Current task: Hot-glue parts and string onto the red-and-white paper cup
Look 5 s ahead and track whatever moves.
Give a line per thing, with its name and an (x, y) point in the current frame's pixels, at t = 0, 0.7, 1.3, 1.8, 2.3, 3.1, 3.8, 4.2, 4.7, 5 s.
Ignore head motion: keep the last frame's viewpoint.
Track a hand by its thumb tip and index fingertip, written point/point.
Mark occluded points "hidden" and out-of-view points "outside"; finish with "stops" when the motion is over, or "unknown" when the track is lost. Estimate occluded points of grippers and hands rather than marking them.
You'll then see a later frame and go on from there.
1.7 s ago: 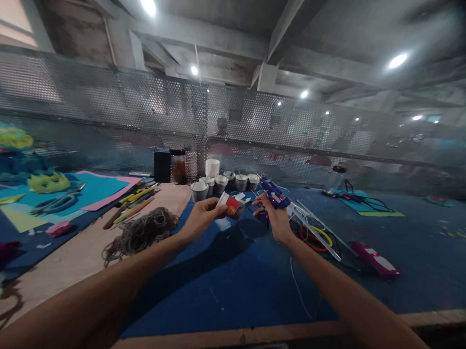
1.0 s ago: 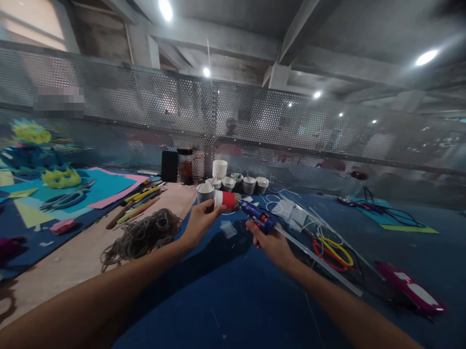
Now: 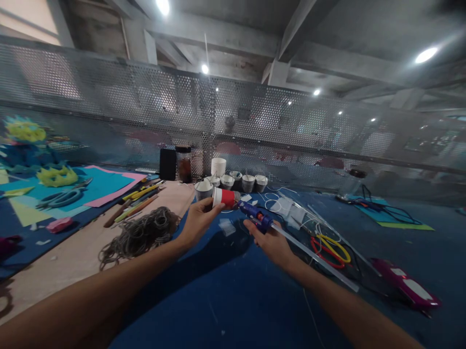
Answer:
red-and-white paper cup: (226, 199) (224, 197) (224, 198) (225, 199) (229, 203) (239, 221) (239, 220) (234, 208) (226, 199) (227, 199)
blue hot glue gun: (257, 215) (254, 218) (252, 220) (265, 209) (265, 209) (276, 204) (273, 204) (275, 203) (261, 214) (259, 214)
left hand: (225, 204)/(227, 206) (224, 202)/(225, 205) (223, 202)/(225, 202) (224, 202)/(226, 203) (228, 206)/(231, 206) (240, 224)/(242, 225) (239, 223)/(240, 225) (232, 212)/(233, 211) (226, 205)/(228, 204) (227, 205)/(229, 205)
right hand: (246, 220)/(250, 229) (244, 223)/(250, 233) (244, 224)/(245, 230) (250, 215)/(251, 221) (253, 212)/(248, 209) (259, 208)/(257, 207) (257, 209)/(257, 208) (262, 203)/(260, 207) (247, 219)/(248, 229) (246, 221)/(249, 231)

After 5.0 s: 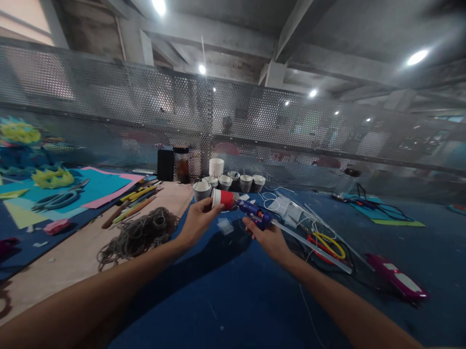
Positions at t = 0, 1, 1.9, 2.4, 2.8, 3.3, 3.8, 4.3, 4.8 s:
red-and-white paper cup: (225, 199) (224, 199) (222, 197) (228, 201) (228, 203) (234, 217) (237, 220) (237, 219) (232, 209)
blue hot glue gun: (256, 213) (255, 215) (251, 219) (267, 206) (264, 208) (272, 202) stops
left hand: (225, 204)/(227, 205) (225, 203)/(226, 205) (222, 201)/(223, 200) (226, 205)/(227, 205) (226, 207)/(228, 206) (234, 220)/(237, 221) (237, 225)/(238, 225) (236, 222)/(236, 224) (229, 210)/(230, 211)
right hand: (244, 220)/(247, 230) (242, 221)/(251, 233) (241, 224)/(246, 234) (256, 207)/(249, 208) (252, 211)/(246, 209) (254, 209)/(251, 208) (254, 208)/(253, 207) (254, 209)/(253, 208) (258, 204)/(255, 209)

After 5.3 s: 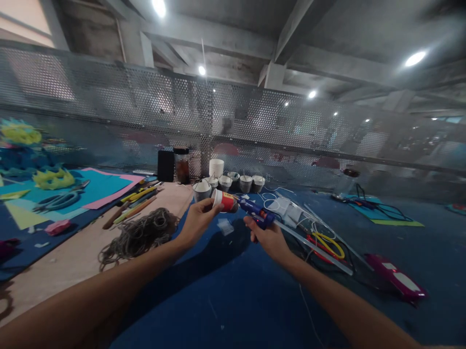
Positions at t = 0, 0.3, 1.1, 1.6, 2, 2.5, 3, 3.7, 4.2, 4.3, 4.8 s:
red-and-white paper cup: (227, 203) (225, 198) (225, 198) (224, 197) (223, 198) (224, 199) (229, 205) (231, 212) (238, 224) stops
blue hot glue gun: (258, 212) (256, 213) (255, 215) (253, 215) (251, 218) (264, 210) (263, 209) (267, 205) stops
right hand: (245, 219)/(252, 235) (244, 219)/(249, 230) (244, 219)/(247, 226) (243, 220)/(246, 227) (241, 222)/(246, 232) (251, 213)/(247, 221) (248, 215)/(246, 210) (252, 212)/(250, 210) (256, 208)/(255, 205) stops

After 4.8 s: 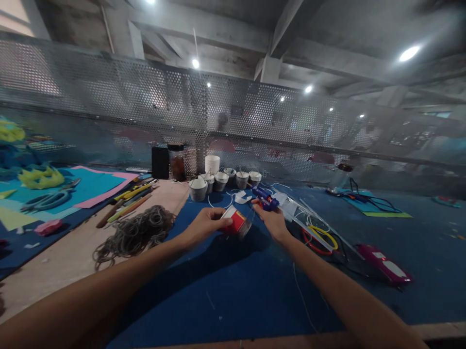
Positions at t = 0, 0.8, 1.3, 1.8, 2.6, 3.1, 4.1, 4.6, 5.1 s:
red-and-white paper cup: (236, 220) (234, 216) (232, 212) (224, 202) (220, 194) (220, 194) (219, 193) (218, 193) (227, 202)
blue hot glue gun: (265, 199) (265, 198) (268, 197) (266, 198) (251, 209) (250, 209) (248, 212) (253, 210) (261, 203)
left hand: (235, 221)/(235, 223) (232, 215)/(232, 217) (231, 212)/(232, 213) (223, 202)/(226, 202) (221, 198)/(223, 198) (221, 199)/(223, 198) (218, 197)/(221, 197) (218, 197)/(222, 196) (227, 205)/(230, 204)
right hand: (254, 204)/(253, 202) (256, 203)/(255, 202) (258, 199)/(256, 198) (254, 201)/(251, 205) (242, 216)/(244, 222) (241, 215)/(244, 223) (239, 217)/(241, 222) (242, 214)/(245, 222) (243, 212)/(247, 213)

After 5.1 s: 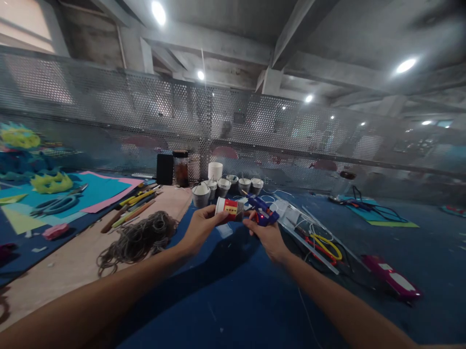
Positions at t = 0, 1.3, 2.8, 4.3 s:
red-and-white paper cup: (229, 208) (237, 223) (223, 201) (223, 199)
blue hot glue gun: (263, 210) (266, 207) (262, 213) (254, 217)
left hand: (230, 212)/(232, 210) (237, 227)/(239, 227) (224, 208)/(226, 210) (223, 206)/(224, 206)
right hand: (245, 219)/(250, 220) (251, 214)/(252, 216) (250, 217)/(250, 226) (243, 222)/(246, 233)

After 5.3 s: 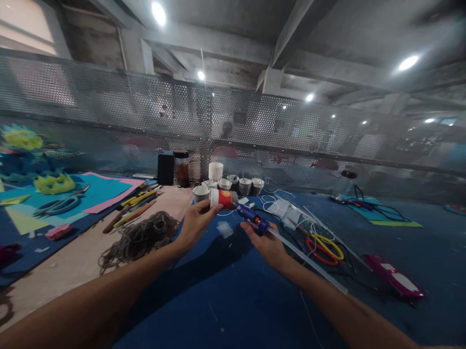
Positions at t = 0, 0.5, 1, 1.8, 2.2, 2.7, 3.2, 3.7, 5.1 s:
red-and-white paper cup: (224, 199) (223, 198) (222, 198) (223, 203) (229, 210) (236, 220) (237, 222) (237, 222) (224, 198)
blue hot glue gun: (253, 219) (252, 220) (255, 218) (259, 215) (263, 214) (258, 216) (262, 215) (261, 213) (255, 215)
left hand: (223, 205)/(224, 207) (222, 204)/(225, 203) (221, 203)/(224, 202) (224, 205)/(226, 203) (231, 214)/(232, 213) (239, 224)/(241, 224) (240, 227)/(241, 225) (239, 225)/(241, 223) (223, 205)/(223, 210)

